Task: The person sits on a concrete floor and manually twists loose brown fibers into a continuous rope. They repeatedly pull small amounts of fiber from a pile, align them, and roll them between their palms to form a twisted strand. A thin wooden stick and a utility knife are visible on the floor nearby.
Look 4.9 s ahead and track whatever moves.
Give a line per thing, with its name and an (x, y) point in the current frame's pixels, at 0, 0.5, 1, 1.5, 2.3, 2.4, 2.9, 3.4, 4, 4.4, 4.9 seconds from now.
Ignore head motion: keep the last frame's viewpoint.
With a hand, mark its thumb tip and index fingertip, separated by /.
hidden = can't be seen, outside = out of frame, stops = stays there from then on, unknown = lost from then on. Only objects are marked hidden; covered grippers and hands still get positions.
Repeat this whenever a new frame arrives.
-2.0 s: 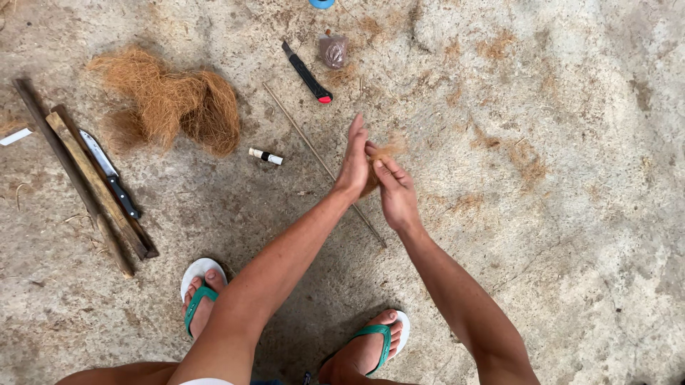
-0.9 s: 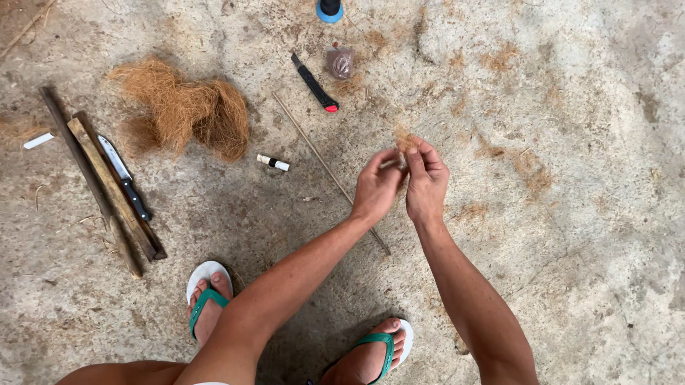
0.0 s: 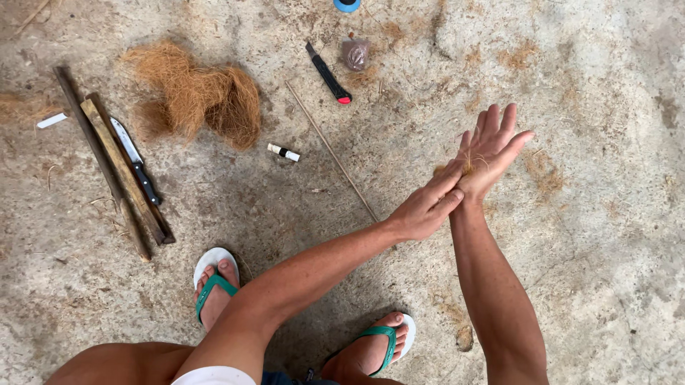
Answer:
twisted brown fiber strand: (460, 167) (418, 159) (420, 151) (436, 152) (416, 134) (413, 139) (431, 154) (462, 152) (414, 150) (451, 157) (433, 145)
left hand: (459, 191)/(465, 159) (427, 137)/(435, 127) (391, 120)/(391, 94) (424, 163)/(436, 142) (412, 141)/(413, 128) (399, 138)/(401, 118) (412, 149)/(414, 132) (439, 176)/(444, 160) (389, 130)/(385, 114) (437, 183)/(439, 158) (414, 172)/(419, 159)
right hand: (530, 142)/(514, 107) (468, 136)/(454, 115) (413, 154)/(411, 138) (474, 141)/(456, 119) (409, 153)/(409, 135) (407, 155)/(406, 139) (444, 151)/(427, 133) (485, 146)/(460, 131) (408, 166)/(399, 152) (472, 151)/(455, 137) (436, 150)/(426, 136)

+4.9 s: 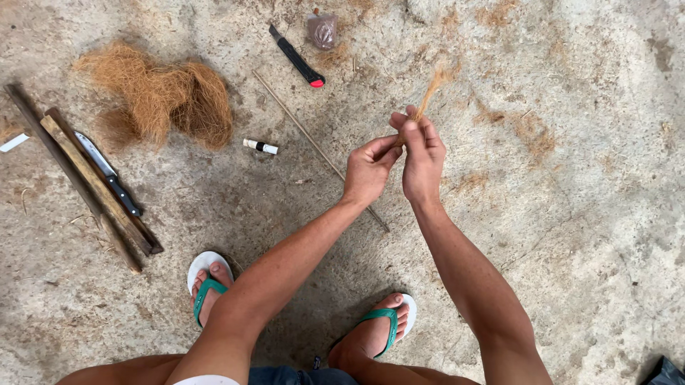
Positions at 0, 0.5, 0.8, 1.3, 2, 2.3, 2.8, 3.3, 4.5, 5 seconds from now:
twisted brown fiber strand: (415, 120) (400, 149) (440, 142) (411, 126) (438, 141) (451, 148) (409, 162) (405, 144) (432, 152) (409, 130)
left hand: (398, 150)/(402, 136) (383, 121)/(384, 89) (426, 155)/(429, 129) (402, 146)/(406, 135) (420, 154)/(429, 109) (441, 171)/(446, 132) (413, 139)/(420, 128) (380, 114)/(389, 88) (429, 150)/(438, 139) (393, 107)/(396, 74)
right hand: (418, 125)/(407, 110) (419, 140)/(399, 111) (474, 111)/(458, 86) (417, 118)/(418, 101) (472, 132)/(454, 90) (515, 113)/(500, 72) (458, 125)/(437, 94) (413, 131)/(408, 116) (507, 107)/(478, 68) (402, 140)/(398, 127)

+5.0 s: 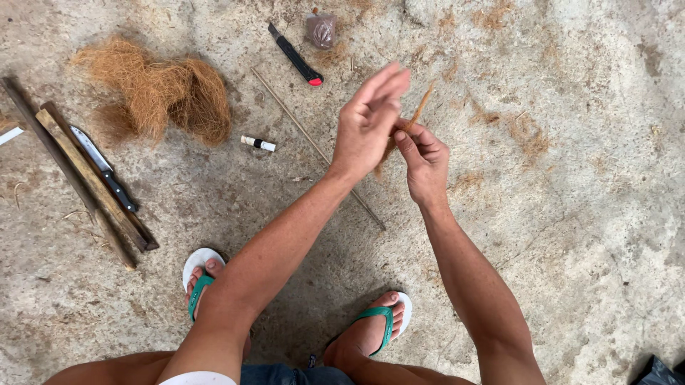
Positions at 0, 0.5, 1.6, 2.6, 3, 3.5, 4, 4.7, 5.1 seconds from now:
twisted brown fiber strand: (406, 128) (405, 155) (371, 96) (385, 110) (372, 117) (446, 132) (417, 122) (431, 128) (403, 116)
left hand: (390, 105)/(392, 72) (389, 130)/(391, 96) (377, 108)/(381, 96) (387, 131)/(394, 117) (365, 110)/(367, 93) (424, 174)/(428, 154) (389, 135)/(383, 117) (420, 160)/(427, 148) (388, 139)/(377, 117)
right hand: (398, 137)/(394, 124) (422, 137)/(405, 104) (385, 139)/(384, 122) (389, 141)/(394, 119) (386, 157)/(376, 138) (472, 124)/(450, 111) (409, 133)/(398, 123) (445, 142)/(433, 124) (392, 162)/(388, 148)

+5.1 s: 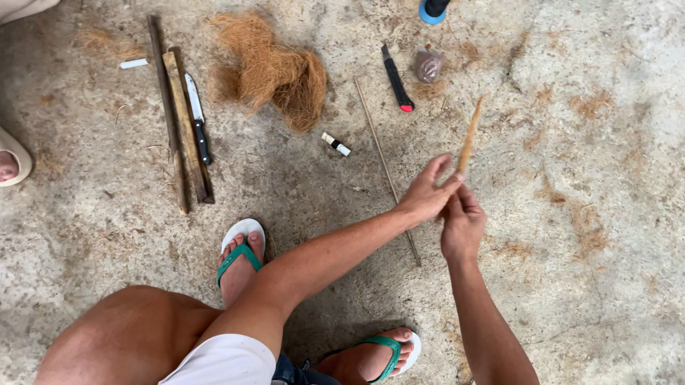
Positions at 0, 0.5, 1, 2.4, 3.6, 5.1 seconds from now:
twisted brown fiber strand: (463, 163) (497, 175) (497, 173) (492, 161) stops
large pile of brown fibers: (271, 71) (271, 71) (275, 77) (310, 66) (384, 82) (371, 85)
small white lighter with black band: (336, 144) (336, 144) (336, 144) (318, 168) (314, 214) (314, 214)
left hand: (454, 173)/(447, 153) (253, 110)/(225, 118) (238, 84)/(234, 77) (294, 8)/(298, 11) (372, 54)/(335, 26) outside
right hand: (452, 194)/(450, 182) (487, 203)/(505, 202) (476, 193)/(486, 185) (323, 176)/(322, 166) (409, 75)/(422, 68) (396, 73)/(396, 74)

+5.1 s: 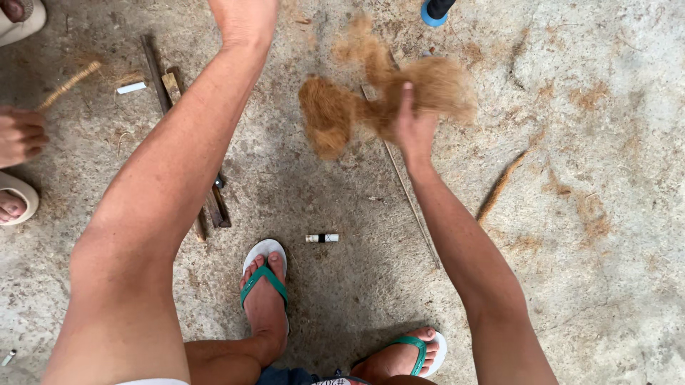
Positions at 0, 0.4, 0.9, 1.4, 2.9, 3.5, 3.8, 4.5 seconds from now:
large pile of brown fibers: (375, 98) (327, 113) (344, 95) (344, 95) (286, 97) (285, 125) (294, 111) (294, 111)
loose tuft of brown fibers: hidden hidden (413, 72) (448, 155) (462, 195) (465, 187) (467, 177) (470, 188)
left hand: outside outside (406, 78)/(398, 69) (441, 161)/(435, 152) (286, 84)/(267, 50) (274, 83)/(234, 49) (423, 128)/(413, 93) (467, 206)/(458, 192)
right hand: (403, 90)/(401, 89) (331, 144)/(308, 109) (457, 111)/(459, 96) (459, 160)/(467, 142) (480, 193)/(485, 190) (485, 184)/(490, 182) (486, 177)/(492, 175) (499, 171)/(496, 179)

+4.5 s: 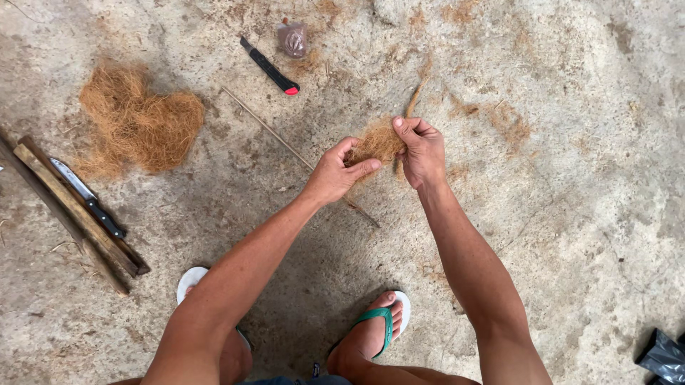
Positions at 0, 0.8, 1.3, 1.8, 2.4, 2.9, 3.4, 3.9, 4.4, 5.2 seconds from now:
loose tuft of brown fibers: (378, 143) (384, 148) (366, 131) (377, 141) (372, 131) (379, 135) (392, 136) (385, 137) (399, 126) (392, 131)
left hand: (378, 164)/(370, 150) (374, 175)/(369, 158) (364, 160)/(366, 155) (379, 175)/(378, 168) (368, 160)/(371, 168) (360, 155)/(372, 161) (372, 158)/(372, 181) (363, 158)/(375, 170) (372, 160)/(375, 163) (347, 123)/(347, 95)
right hand: (399, 119)/(400, 127) (397, 114)/(400, 114) (407, 114)/(400, 101) (399, 108)/(389, 110) (375, 128)/(369, 124) (392, 116)/(389, 119) (418, 106)/(406, 100) (418, 96)/(400, 101) (446, 74)/(423, 80) (436, 89)/(401, 70)

